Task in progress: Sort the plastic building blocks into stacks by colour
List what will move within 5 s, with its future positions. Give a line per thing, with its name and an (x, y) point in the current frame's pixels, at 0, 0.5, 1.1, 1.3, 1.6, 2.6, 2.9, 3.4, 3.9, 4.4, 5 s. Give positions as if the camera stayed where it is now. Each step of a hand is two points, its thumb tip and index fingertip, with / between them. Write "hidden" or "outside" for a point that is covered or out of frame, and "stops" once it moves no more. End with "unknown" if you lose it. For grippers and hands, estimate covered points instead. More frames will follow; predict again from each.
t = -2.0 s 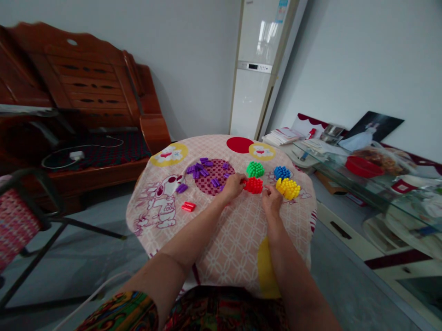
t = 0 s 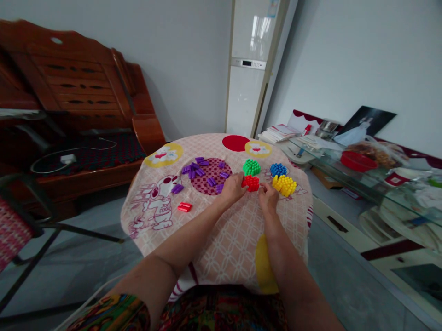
red building block: (184, 207) (184, 207) (186, 205) (197, 196) (227, 182) (241, 183) stops
left hand: (245, 186)/(244, 183) (238, 186)/(236, 181) (187, 209)/(186, 201) (199, 200)/(200, 195) (229, 188)/(230, 182) (239, 174)/(241, 178) (232, 176)/(237, 174) (204, 159)/(201, 154) (210, 178)/(211, 171) (228, 169)/(229, 162) (225, 189)/(229, 185)
right hand: (262, 189)/(258, 185) (262, 188)/(258, 185) (263, 188)/(259, 185) (263, 188)/(259, 185) (263, 188)/(259, 185) (263, 189)/(259, 185) (264, 189)/(260, 185) (263, 189)/(259, 186) (262, 189)/(259, 186) (263, 189)/(258, 187) (244, 193)/(241, 191)

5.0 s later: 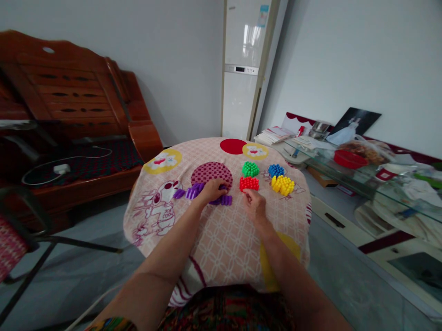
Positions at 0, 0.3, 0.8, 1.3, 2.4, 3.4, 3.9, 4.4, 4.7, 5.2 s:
purple building block: (227, 200) (227, 200) (259, 199) stops
purple building block: hidden hidden hidden hidden hidden (195, 192) (240, 188) (256, 197) stops
left hand: (226, 191)/(230, 187) (227, 188)/(230, 187) (226, 197)/(230, 189) (210, 184)/(210, 183) (199, 181)/(204, 177) (199, 199)/(200, 192) (245, 196)/(242, 188) (262, 204)/(259, 198) (263, 206)/(260, 199) (218, 185)/(216, 180)
right hand: (245, 195)/(242, 192) (227, 205)/(224, 200) (265, 197)/(262, 199) (265, 199)/(263, 200) (265, 199)/(262, 200) (265, 199)/(262, 201) (264, 197)/(261, 202) (266, 195)/(260, 201) (267, 195)/(263, 204) (268, 196)/(264, 204)

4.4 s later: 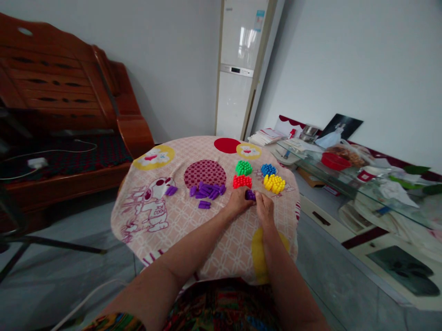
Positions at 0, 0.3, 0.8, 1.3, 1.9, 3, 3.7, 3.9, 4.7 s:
purple building block: hidden hidden hidden (214, 189) (221, 189) (245, 195) (246, 197) (246, 197) hidden
purple building block: hidden hidden hidden hidden hidden hidden (216, 188) (222, 183) (243, 195)
left hand: (254, 202)/(251, 196) (255, 204)/(252, 198) (211, 183)/(209, 179) (206, 191)/(208, 188) (227, 192)/(228, 191) (247, 201)/(248, 192) (210, 191)/(216, 185) (225, 189)/(228, 180) (241, 202)/(248, 189)

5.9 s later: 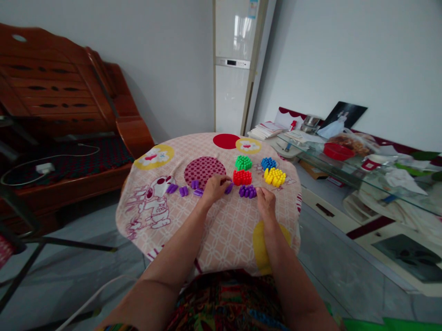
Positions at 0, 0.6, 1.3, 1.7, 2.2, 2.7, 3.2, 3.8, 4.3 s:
purple building block: (229, 188) (229, 188) (229, 188) (232, 188) (237, 191) (239, 192) (239, 194) hidden hidden
purple building block: (216, 194) (216, 194) hidden hidden hidden hidden (219, 191) (249, 193) hidden
left hand: (229, 183)/(231, 182) (245, 197)/(245, 196) (228, 186)/(229, 183) (229, 190)/(234, 188) (235, 194)/(241, 192) (234, 193)/(239, 189) (222, 196)/(221, 193) (251, 197)/(255, 191) (253, 200)/(258, 200)

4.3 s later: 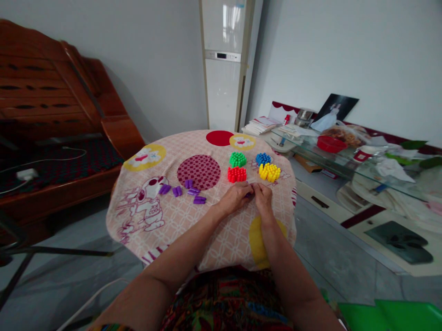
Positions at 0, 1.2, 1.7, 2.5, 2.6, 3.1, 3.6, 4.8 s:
purple building block: (177, 191) (177, 191) (210, 194) hidden hidden hidden hidden hidden
left hand: (248, 197)/(253, 196) (178, 177)/(174, 179) (212, 186)/(212, 184) (223, 198)/(227, 197) (225, 198)/(227, 199) (229, 198)/(231, 197) (237, 200)/(238, 199) (220, 201)/(221, 196)

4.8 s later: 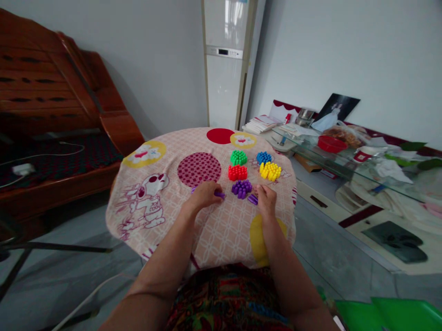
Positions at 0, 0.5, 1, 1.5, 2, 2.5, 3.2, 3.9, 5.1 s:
left hand: (220, 199)/(221, 194) (221, 195)/(223, 192) (220, 196)/(223, 192) (234, 196)/(232, 192) (226, 186)/(220, 184) (202, 192)/(196, 192) (230, 186)/(229, 189) (214, 181)/(211, 179) (224, 177)/(225, 175)
right hand: (258, 186)/(254, 190) (257, 203)/(254, 198) (250, 195)/(249, 189) (256, 195)/(253, 190) stops

